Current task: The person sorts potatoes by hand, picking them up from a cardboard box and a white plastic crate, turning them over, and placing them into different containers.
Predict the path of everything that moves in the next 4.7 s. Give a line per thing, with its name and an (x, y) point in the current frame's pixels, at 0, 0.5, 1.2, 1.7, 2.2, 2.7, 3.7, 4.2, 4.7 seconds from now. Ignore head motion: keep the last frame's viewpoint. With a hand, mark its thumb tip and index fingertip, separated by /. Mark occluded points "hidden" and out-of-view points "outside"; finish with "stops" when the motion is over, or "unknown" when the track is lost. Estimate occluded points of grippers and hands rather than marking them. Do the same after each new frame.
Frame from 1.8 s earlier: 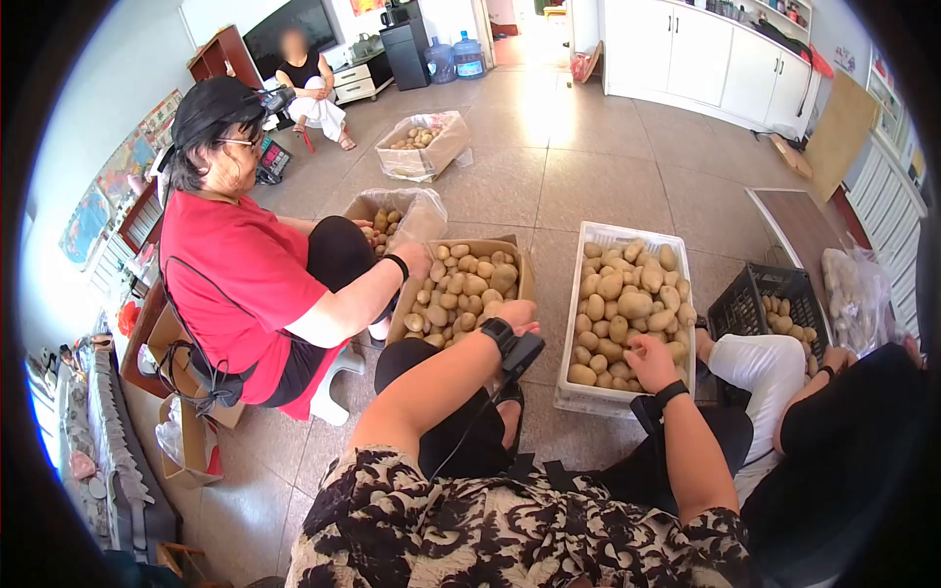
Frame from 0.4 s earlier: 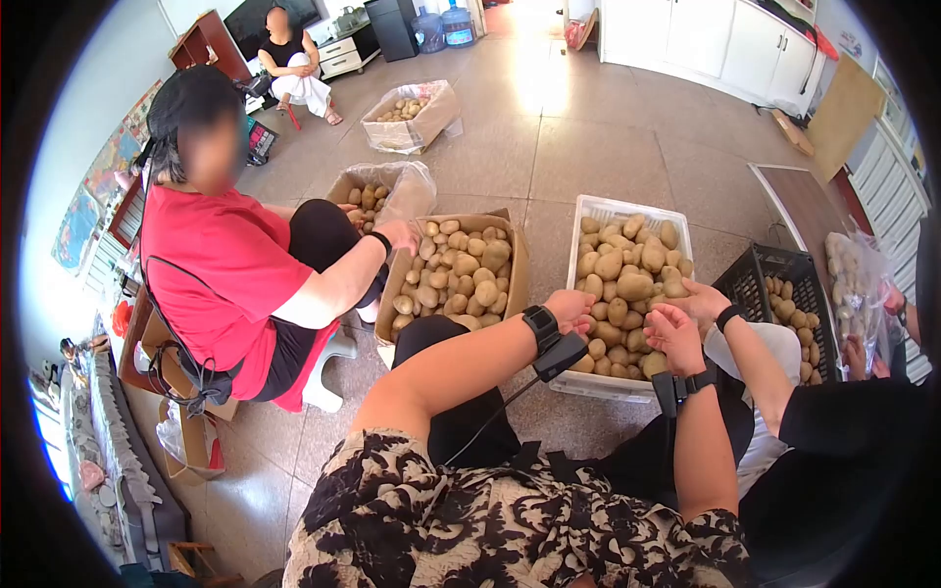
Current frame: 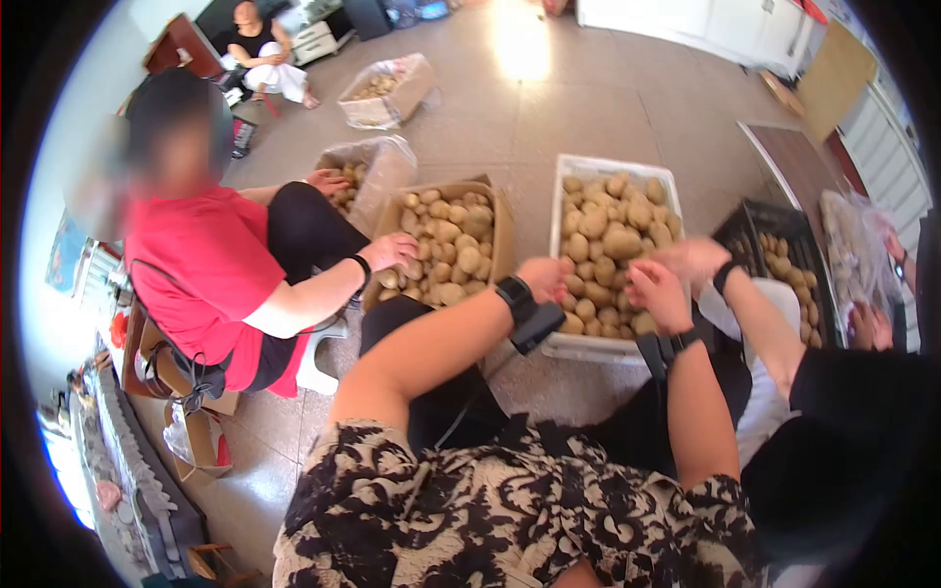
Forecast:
oval tan potato: hidden hidden hidden (647, 290) (638, 282) (575, 289) (451, 275) (432, 276) (448, 266)
left hand: (564, 266)/(569, 266) (553, 261)/(558, 259) (570, 266)/(575, 268) (558, 278)/(563, 282) (558, 280)/(563, 283) (571, 274)/(586, 288) (446, 256)/(449, 261) (450, 279)/(438, 280) (449, 262)/(452, 267)
right hand: (634, 271)/(630, 267) (651, 271)/(648, 268) (667, 266)/(675, 259) (653, 300)/(655, 280) (632, 290)/(644, 276) (572, 296)/(572, 279) (595, 299)/(592, 289) (601, 299)/(601, 290) (615, 293)/(621, 276)

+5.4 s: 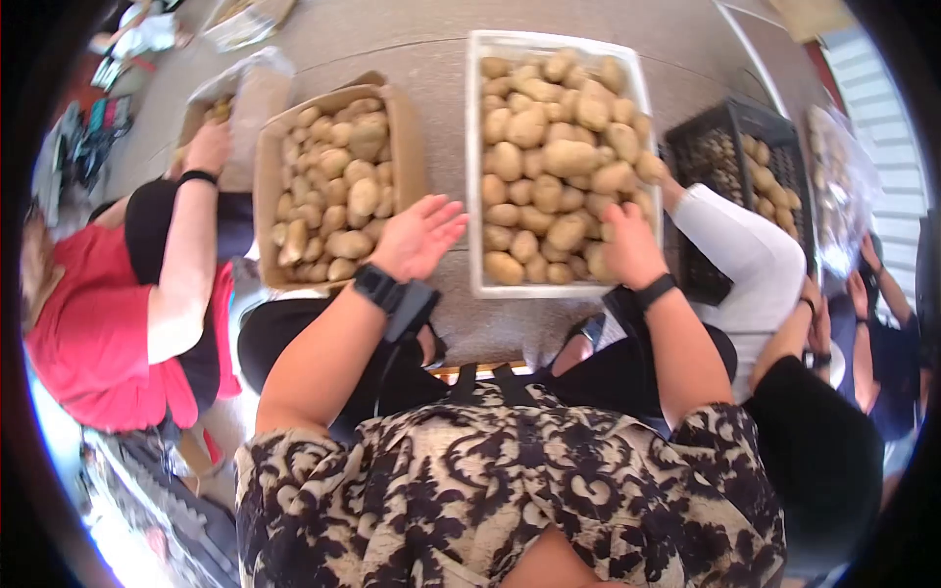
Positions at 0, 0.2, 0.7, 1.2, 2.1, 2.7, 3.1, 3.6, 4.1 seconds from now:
pale yellow potato: hidden (594, 229) (554, 240) (527, 244) (409, 233) (330, 219) (320, 221) hidden hidden
left hand: (432, 198)/(447, 201) (447, 201)/(461, 205) (474, 220)/(488, 225) (501, 232)/(519, 243) (413, 209)/(400, 208) (348, 208)/(331, 218) (334, 222)/(317, 226) (370, 221)/(363, 212) (379, 222)/(370, 214)
right hand: (614, 238)/(609, 219) (590, 240)/(598, 212) (544, 249)/(547, 232) (524, 256)/(519, 230) (526, 265)/(518, 245) (525, 268)/(519, 248) (533, 261)/(530, 242) (512, 313)/(516, 305) (477, 398)/(495, 402)

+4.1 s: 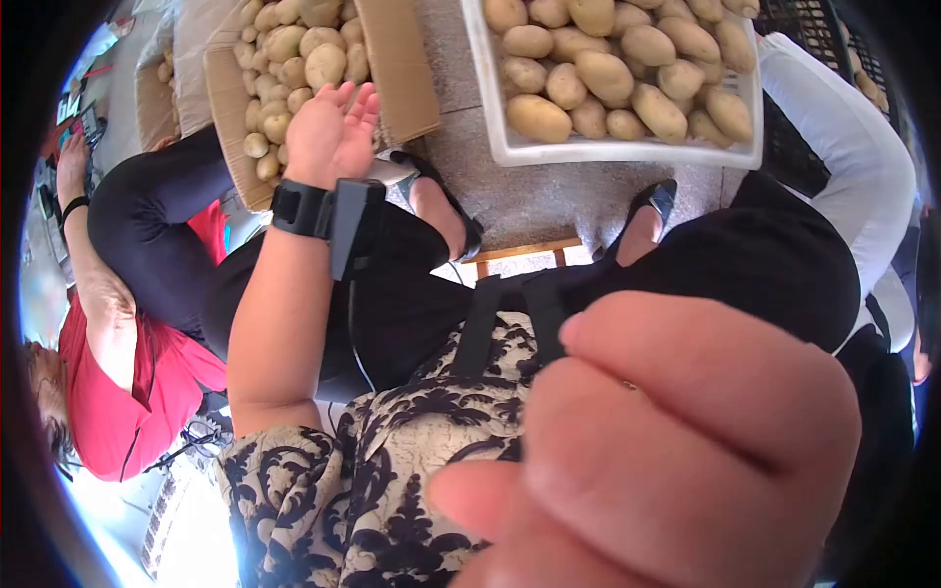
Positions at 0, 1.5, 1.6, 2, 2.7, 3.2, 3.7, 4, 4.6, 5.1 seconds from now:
small brown potato: hidden hidden hidden (690, 26) (437, 148) (353, 118) (329, 127) hidden hidden hidden
left hand: (339, 91)/(332, 85) (404, 54)/(410, 47) (403, 55)/(411, 49) (407, 67)/(414, 58) (440, 81)/(481, 88) (332, 98)/(318, 92) (294, 131)/(292, 129) (305, 139)/(302, 160) (301, 101)/(307, 99) (328, 77)/(344, 79)
right hand: (467, 470)/(499, 518) (684, 56)/(661, 27) (682, 62)/(659, 24) (701, 32)/(695, 14) (493, 174)/(452, 124) (518, 159)/(489, 122) (535, 163)/(509, 128) (537, 160)/(516, 124) (574, 142)/(561, 101) (740, 103)/(751, 93)

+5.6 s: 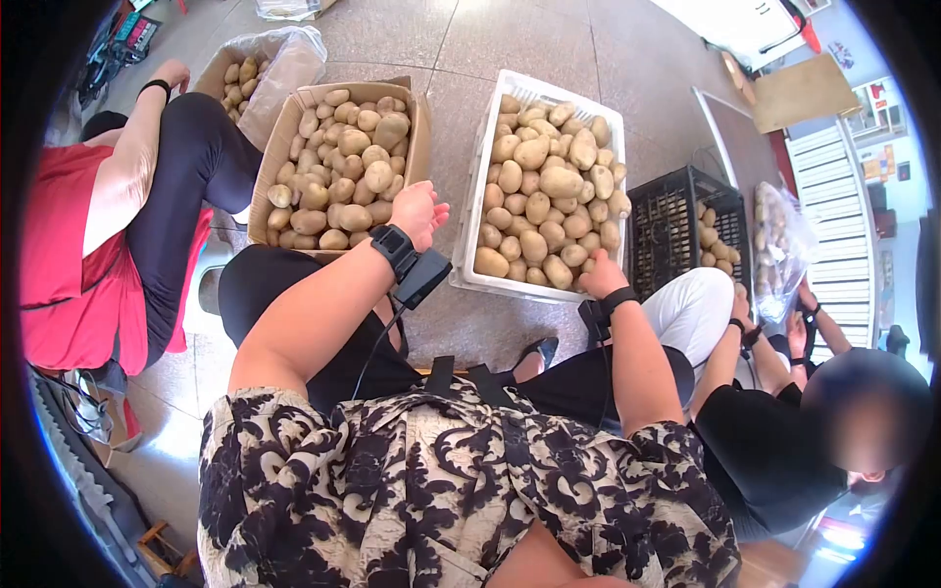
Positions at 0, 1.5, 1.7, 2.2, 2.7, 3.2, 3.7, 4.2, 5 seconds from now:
small round tan potato: hidden hidden hidden hidden hidden hidden (555, 267) (559, 261) (454, 211)
left hand: (430, 186)/(431, 186) (359, 198)/(346, 192) (349, 185)/(338, 190) (343, 173)/(332, 188) (377, 177)/(383, 180) (500, 212)/(513, 226) (498, 223)/(511, 232) (493, 228)/(508, 236) (449, 187)/(459, 192)
right hand: (586, 277)/(597, 257) (561, 273)/(573, 257) (557, 274)/(572, 254) (547, 267)/(569, 242) (544, 271)/(568, 241) (545, 271)/(569, 241) (554, 277)/(562, 255) (558, 265)/(570, 247) (538, 276)/(554, 253)

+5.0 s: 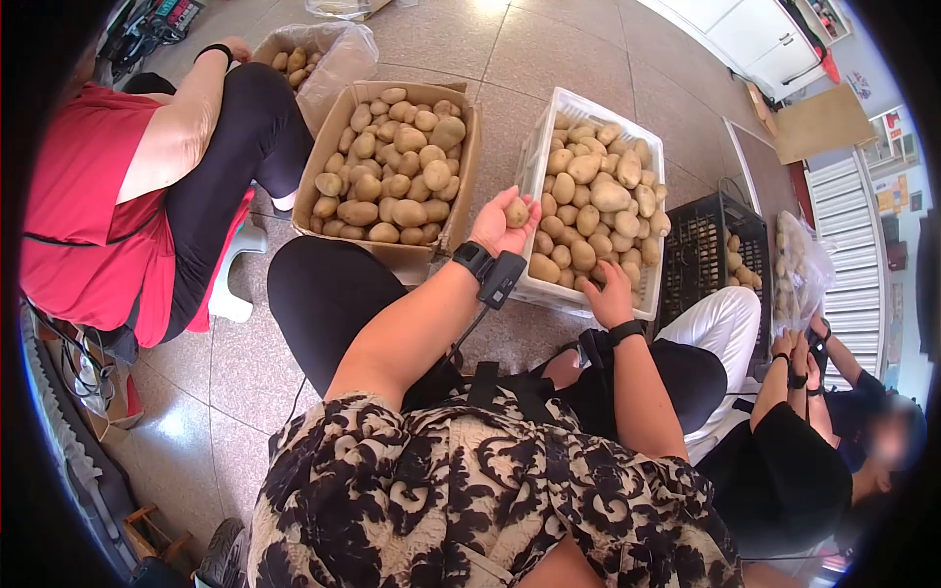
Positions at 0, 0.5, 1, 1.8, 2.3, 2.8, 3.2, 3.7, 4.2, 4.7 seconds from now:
small round tan potato: (516, 213) (437, 174) (414, 172) hidden hidden hidden hidden hidden hidden hidden
oblong tan potato: (582, 254) (582, 254) (582, 254) (582, 254) (586, 255) (575, 236) (580, 242) (531, 239) (451, 182) (403, 177)
left hand: (515, 190)/(522, 196) (417, 159)/(436, 159) (397, 167)/(421, 164) (481, 191)/(490, 189) (495, 200)/(507, 203) (524, 223)/(534, 228) (537, 224)/(546, 231) (533, 210)/(547, 223) (448, 163)/(460, 171) (402, 162)/(413, 168)
right hand: (587, 284)/(602, 263) (586, 289)/(598, 269) (587, 288)/(599, 268) (592, 283)/(607, 255) (587, 271)/(595, 242) (582, 265)/(580, 235) (582, 246)/(587, 219) (571, 243)/(570, 224) (560, 253)/(561, 234) (565, 259)/(567, 239)

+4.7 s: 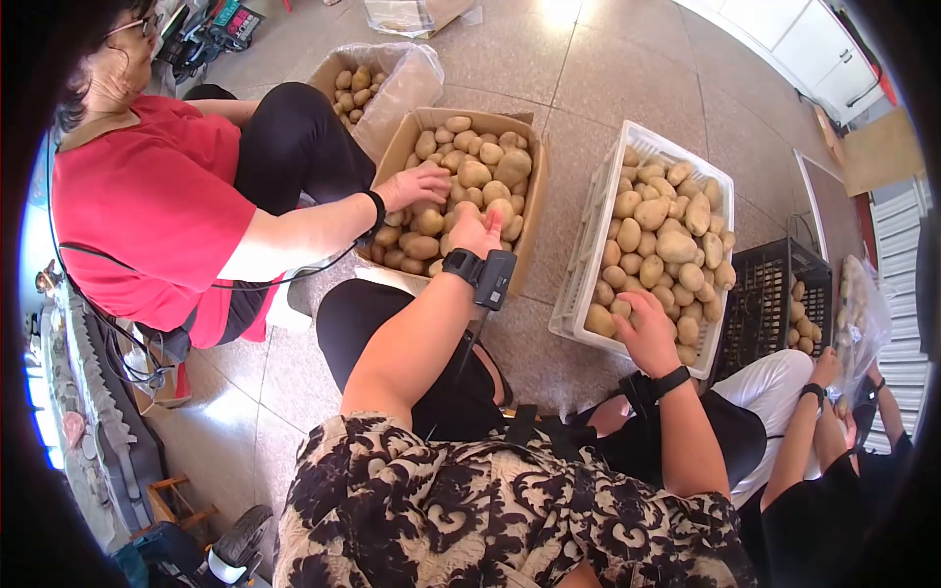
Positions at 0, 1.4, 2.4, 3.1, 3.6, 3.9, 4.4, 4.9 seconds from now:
small round brown potato: hidden hidden (643, 310) (591, 314) (560, 278) (524, 244) hidden hidden
left hand: (462, 201)/(474, 206) (527, 230)/(540, 234) (544, 248)/(557, 254) (597, 285)/(608, 299) (570, 261)/(569, 261) (526, 229)/(522, 224) (456, 204)/(472, 209) (447, 210)/(459, 209)
right hand: (621, 318)/(625, 298) (647, 317)/(666, 289) (638, 318)/(648, 300) (603, 316)/(610, 288) (618, 315)/(627, 294) (632, 317)/(643, 297) (648, 329)/(666, 303) (649, 331)/(665, 307)

